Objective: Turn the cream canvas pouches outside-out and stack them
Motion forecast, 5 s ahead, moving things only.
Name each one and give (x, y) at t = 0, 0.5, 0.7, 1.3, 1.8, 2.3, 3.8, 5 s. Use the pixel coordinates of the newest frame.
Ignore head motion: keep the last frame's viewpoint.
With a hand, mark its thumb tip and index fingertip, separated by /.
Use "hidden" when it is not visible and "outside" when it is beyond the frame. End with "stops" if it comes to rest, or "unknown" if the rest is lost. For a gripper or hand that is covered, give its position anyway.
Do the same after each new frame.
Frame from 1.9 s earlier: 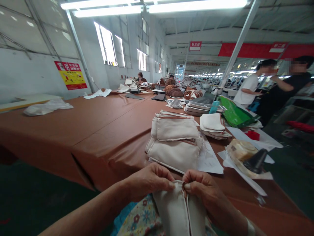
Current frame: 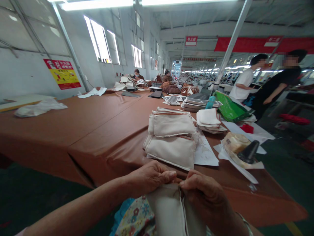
cream canvas pouch with brown trim: (176, 212) (178, 214) (177, 215) (178, 217) (180, 215) (179, 220) (180, 219) (180, 227)
left hand: (180, 174)/(179, 196) (185, 186)/(176, 201) (184, 186)/(181, 197) (192, 190)/(180, 199) (183, 191)/(179, 197) (181, 200)/(178, 202) (179, 206)/(180, 205) (180, 212)/(180, 213)
right hand: (187, 191)/(185, 196) (190, 191)/(185, 197) (189, 192)/(183, 196) (188, 192)/(185, 195) (187, 177)/(189, 197) (186, 198)/(192, 203) (194, 195)/(190, 198) (200, 218)/(185, 212)

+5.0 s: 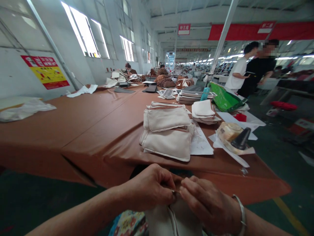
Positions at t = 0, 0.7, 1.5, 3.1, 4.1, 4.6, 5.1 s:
cream canvas pouch with brown trim: (173, 216) (176, 216) (176, 217) hidden (204, 111) stops
cream canvas pouch with brown trim: (168, 119) (168, 119) (168, 119) (169, 114) (170, 117) (160, 128) (127, 167)
left hand: (173, 202)/(174, 203) (184, 209)/(175, 196) (175, 191)/(170, 193) (166, 108)/(164, 105) (174, 109)/(171, 111) unknown
right hand: (192, 206)/(177, 202) (182, 185)/(192, 196) (190, 191)/(191, 197) unknown

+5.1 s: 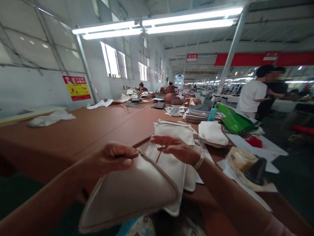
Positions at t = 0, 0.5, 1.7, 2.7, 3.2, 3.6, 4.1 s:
cream canvas pouch with brown trim: (132, 191) outside outside outside outside outside outside
left hand: (140, 164)/(143, 165) (128, 212)/(132, 205) (163, 225)/(159, 228) (167, 224)/(163, 234) (164, 235)/outside outside outside
right hand: (164, 147)/(157, 137) (155, 229)/(153, 226) (165, 212)/(169, 224) (164, 220)/(167, 224) outside/(163, 235) (183, 222)/(178, 232) outside

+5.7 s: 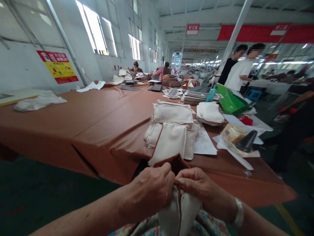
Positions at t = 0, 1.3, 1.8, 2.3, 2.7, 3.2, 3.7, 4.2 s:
cream canvas pouch with brown trim: (179, 208) (178, 179) (170, 182) (162, 185) (166, 193) (169, 189) stops
right hand: (178, 182)/(179, 192) (197, 168)/(193, 173) unknown

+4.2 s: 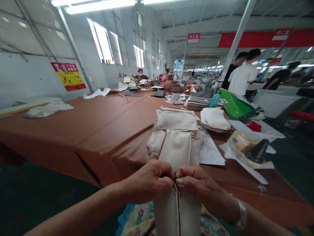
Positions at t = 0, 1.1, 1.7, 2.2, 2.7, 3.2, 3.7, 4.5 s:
cream canvas pouch with brown trim: (177, 211) (173, 210) (175, 216) (173, 215) (177, 216) (176, 219) (177, 220) (176, 225)
left hand: (170, 186)/(171, 188) (173, 187)/(179, 194) (172, 200)/(175, 212) (173, 194)/(173, 203) (166, 193)/(172, 196) (170, 191)/(169, 199) (179, 203)/(174, 210) (179, 190)/(180, 214)
right hand: (176, 183)/(184, 189) (191, 185)/(184, 185) (186, 195)/(183, 199) (175, 197)/(178, 198) (177, 199)/(178, 200) (175, 207)/(180, 207) (177, 199)/(176, 202) (193, 215)/(179, 212)

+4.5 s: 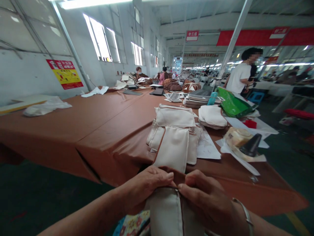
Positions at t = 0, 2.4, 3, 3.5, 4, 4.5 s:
cream canvas pouch with brown trim: (174, 211) (212, 112) stops
cream canvas pouch with brown lining: (173, 149) (172, 147) (173, 121) (168, 193) (167, 200) (165, 209)
left hand: (175, 175)/(177, 195) (172, 131)/(169, 126) (159, 115)/(159, 112) (164, 178)/(177, 177) (177, 179)/(176, 185) (173, 184)/(176, 189)
right hand: (188, 197)/(176, 194) (209, 118)/(208, 119) (186, 138)/(186, 136) (178, 156)/(167, 148) (180, 184)/(179, 184) (185, 192)/(175, 185)

